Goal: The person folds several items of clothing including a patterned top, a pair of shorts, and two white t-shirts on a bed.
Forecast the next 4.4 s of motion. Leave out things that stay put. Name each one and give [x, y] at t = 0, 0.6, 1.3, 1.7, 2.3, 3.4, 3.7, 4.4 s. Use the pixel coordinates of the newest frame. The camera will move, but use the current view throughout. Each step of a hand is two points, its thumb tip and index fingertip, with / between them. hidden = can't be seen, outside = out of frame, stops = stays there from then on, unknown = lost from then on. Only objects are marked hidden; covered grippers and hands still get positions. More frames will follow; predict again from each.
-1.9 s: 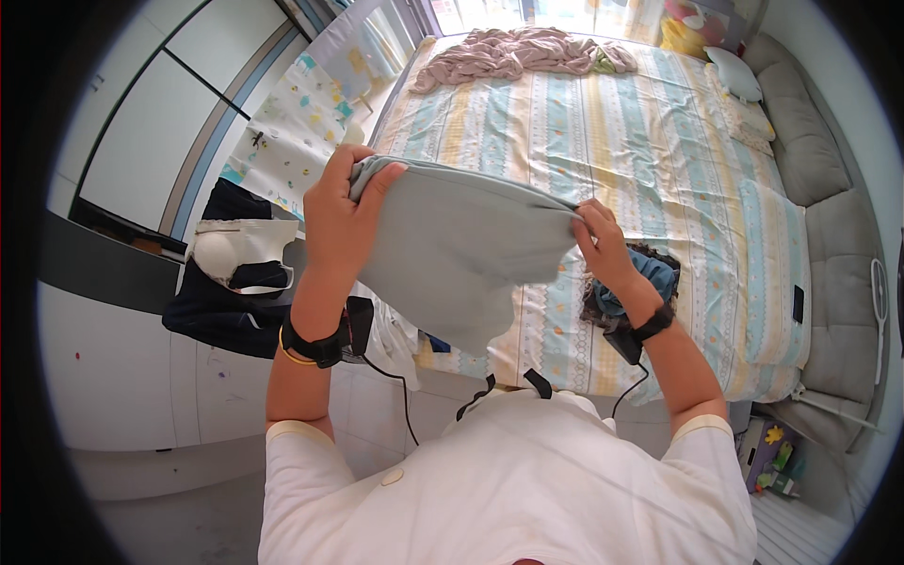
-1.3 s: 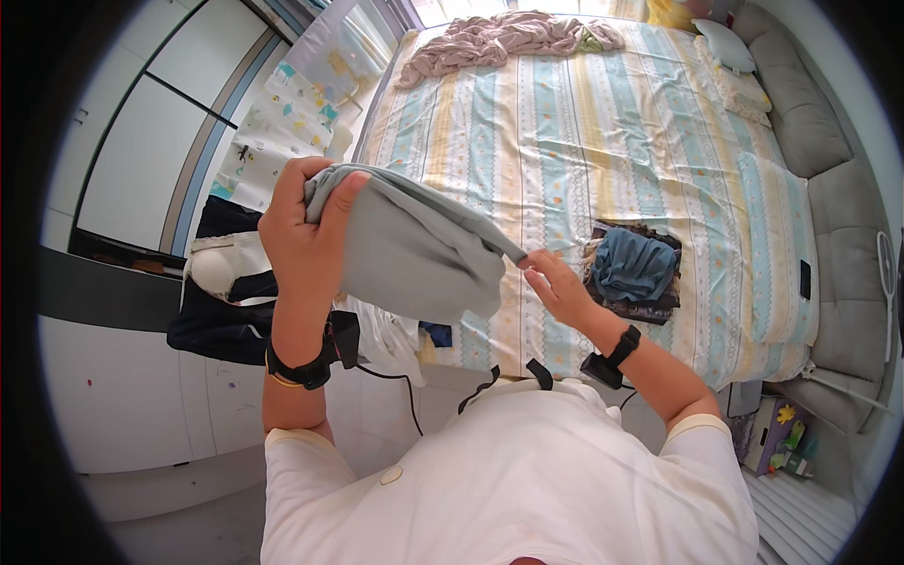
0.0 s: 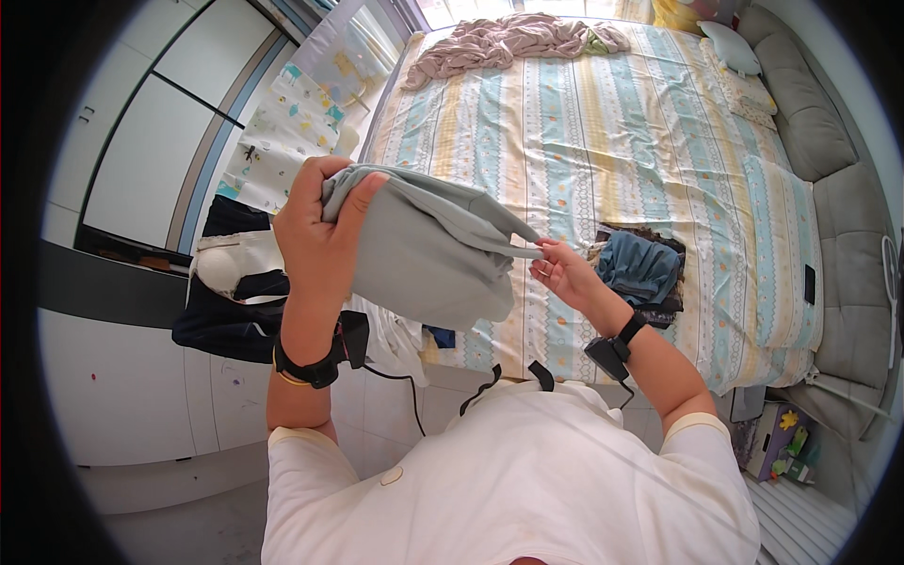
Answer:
pale grey-green t-shirt: [428, 247] [428, 251] [430, 248] [427, 237] [486, 174] [532, 284] [528, 279] [530, 258]
right hand: [547, 249]/[541, 241] [536, 255]/[532, 245] [540, 239]/[533, 230] [581, 223]/[559, 220] [638, 133]/[632, 133] [594, 320]/[598, 318] [559, 326]/[547, 311] [560, 292]/[563, 293]

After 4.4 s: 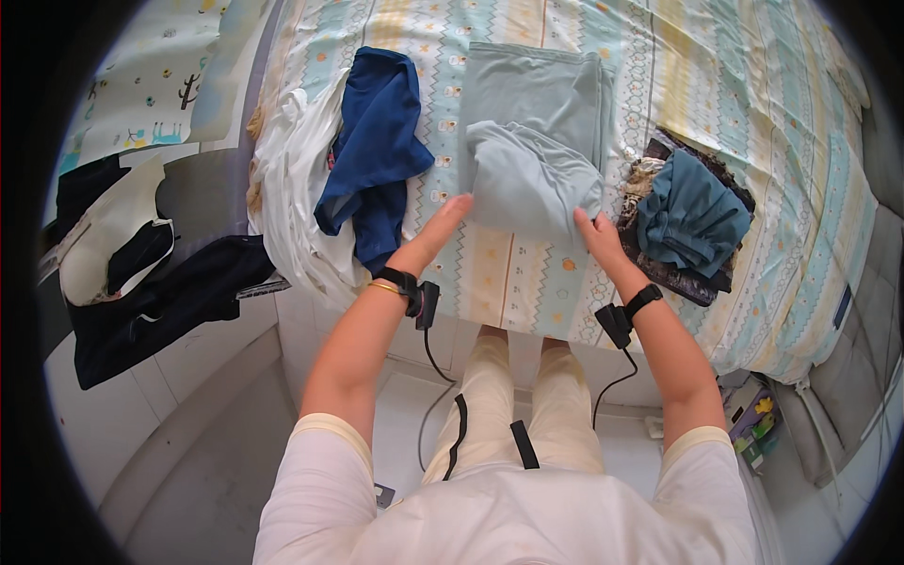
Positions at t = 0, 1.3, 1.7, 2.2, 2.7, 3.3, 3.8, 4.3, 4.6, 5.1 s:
pale grey-green t-shirt: [534, 153] [527, 220] [550, 231] [685, 218] [681, 222] [694, 221] [684, 243] [646, 279] [651, 273] [645, 272]
left hand: [467, 197]/[474, 196] [477, 234]/[451, 224] [515, 212]/[510, 206] [665, 210]/[639, 176] [676, 193]/[628, 159] [668, 190]/[647, 174] [627, 265]/[622, 257] [608, 304]/[595, 297] [607, 291]/[603, 272] [613, 267]/[604, 254]
right hand: [574, 216]/[576, 213] [572, 232]/[602, 223] [590, 232]/[588, 230] [711, 241]/[722, 239] [708, 239]/[721, 241] [731, 240]/[745, 239] [717, 314]/[710, 302] [668, 326]/[659, 319] [670, 321]/[666, 312] [669, 299]/[668, 289]

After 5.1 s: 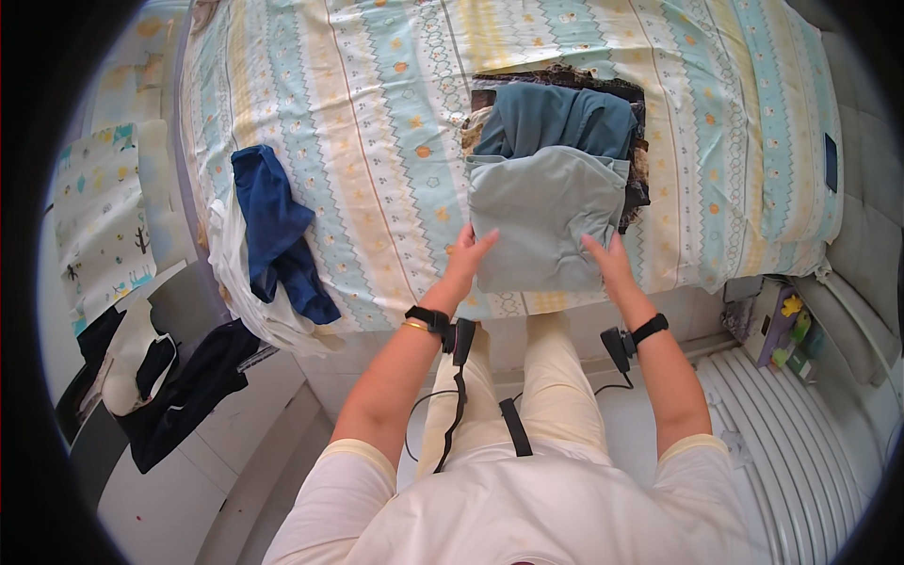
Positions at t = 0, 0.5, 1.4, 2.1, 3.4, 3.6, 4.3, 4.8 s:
pale grey-green t-shirt: [545, 222] [548, 240] [546, 219] [545, 216] [559, 152] stops
left hand: [497, 234]/[494, 222] [482, 283]/[488, 262] [506, 212]/[468, 208] [510, 213]/[504, 211] [530, 149]/[491, 133] [514, 147]/[469, 130] [546, 171]/[536, 132] [507, 147]/[462, 117]
right hand: [585, 238]/[589, 227] [608, 295]/[623, 263] [601, 225]/[628, 223] [587, 215]/[591, 215] [600, 151]/[614, 142] [599, 150]/[629, 135] [606, 152]/[634, 139] [635, 151]/[659, 143]

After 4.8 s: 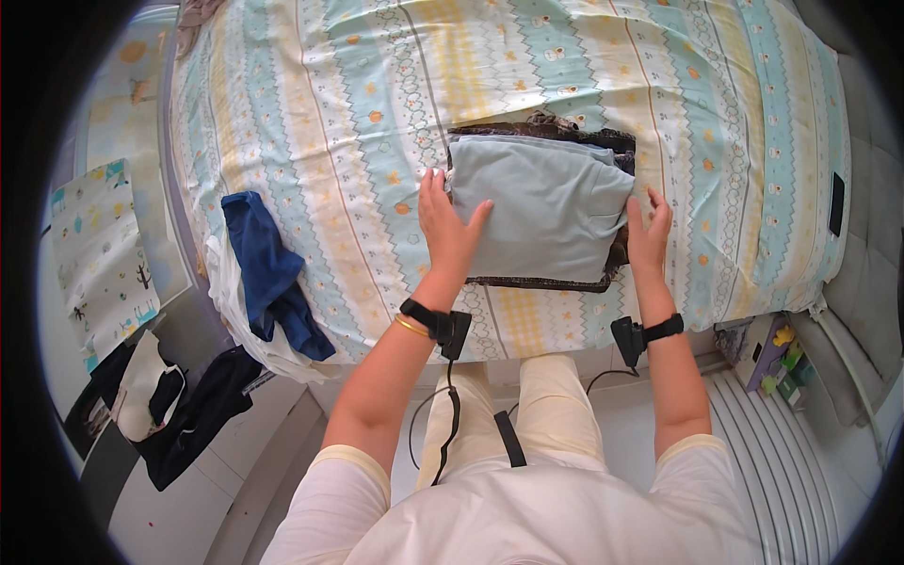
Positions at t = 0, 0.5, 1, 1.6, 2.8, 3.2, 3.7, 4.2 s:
pale grey-green t-shirt: [538, 206] [538, 206] [510, 208] [384, 389] [367, 294] [367, 294] hidden hidden
folded teal garment: [600, 154] [597, 155] [563, 185] [368, 318] [406, 229] [406, 229] hidden hidden
folded dark patterned clothes: [541, 282] [541, 282] [541, 282] [541, 282] [545, 206] [521, 233] [381, 294] [377, 291]
left hand: [486, 204]/[439, 173] [497, 179]/[457, 153] [498, 220]/[456, 168] [360, 267]/[391, 245] [494, 222]/[450, 214] [472, 236]/[467, 211] [357, 329]/[352, 314] [362, 300]/[365, 287]
right hand: [621, 203]/[650, 189] [584, 203]/[610, 174] [569, 244]/[580, 213] [396, 396]/[366, 370] [615, 209]/[639, 209] [599, 200]/[593, 196] [432, 274]/[439, 252] [421, 276]/[437, 245]

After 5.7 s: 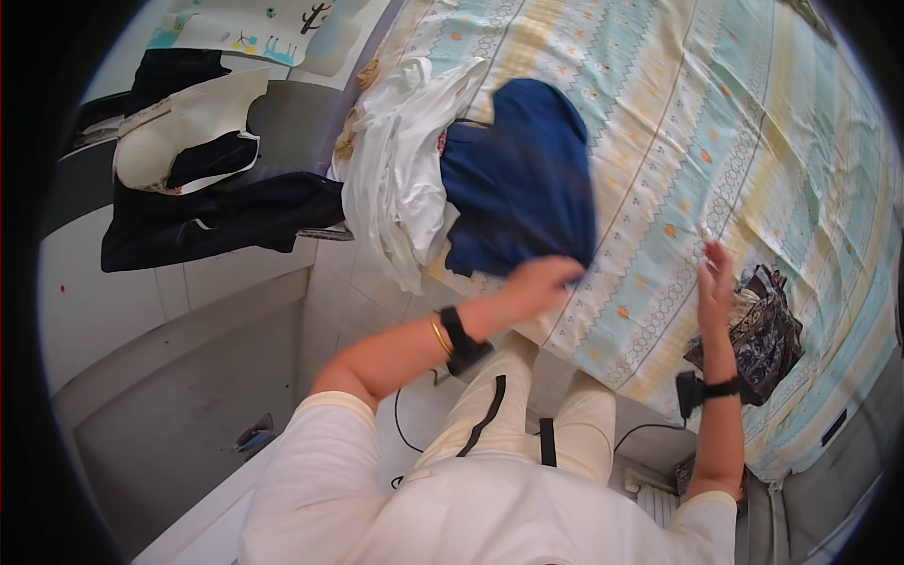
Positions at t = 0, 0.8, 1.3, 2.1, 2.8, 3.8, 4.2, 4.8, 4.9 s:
navy blue shorts: [523, 184] [539, 244] [560, 225] [798, 465] outside stops
white t-shirt with colourful print: [428, 134] [428, 134] [428, 134] [428, 134] [428, 134] [401, 153] [371, 211] [272, 513] [318, 518]
left hand: [559, 295]/[576, 274] [510, 182]/[514, 176] [607, 332]/[623, 248] [703, 218]/[711, 167] [496, 261]/[504, 242] [435, 212]/[443, 191] [334, 294]/[340, 278] [142, 364]/[151, 353] [130, 338]/[142, 328]
right hand: [699, 268]/[714, 242] [638, 205]/[639, 203] [614, 315]/[698, 236] [819, 291]/[843, 259] [632, 313]/[627, 283] [498, 196]/[493, 146] [515, 212]/[507, 192] outside/[634, 485] outside/[698, 489]

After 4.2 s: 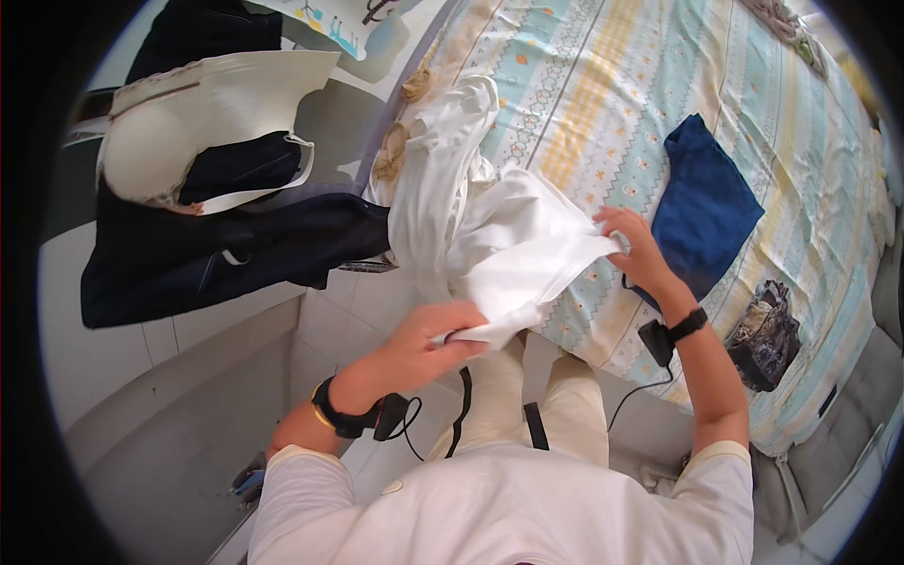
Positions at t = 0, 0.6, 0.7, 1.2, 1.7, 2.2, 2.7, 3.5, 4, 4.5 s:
white t-shirt with colourful print: [525, 254] [671, 515] [687, 497] [748, 444] [798, 503] [759, 503] [789, 418] [772, 536] [763, 453] [681, 397]
left hand: [482, 347]/[487, 329] outside/[382, 544] outside/[429, 534] [839, 458]/[831, 431] unknown
right hand: [609, 250]/[609, 232] [816, 463]/[817, 416] [838, 451]/[834, 409] [861, 426]/[838, 402] unknown

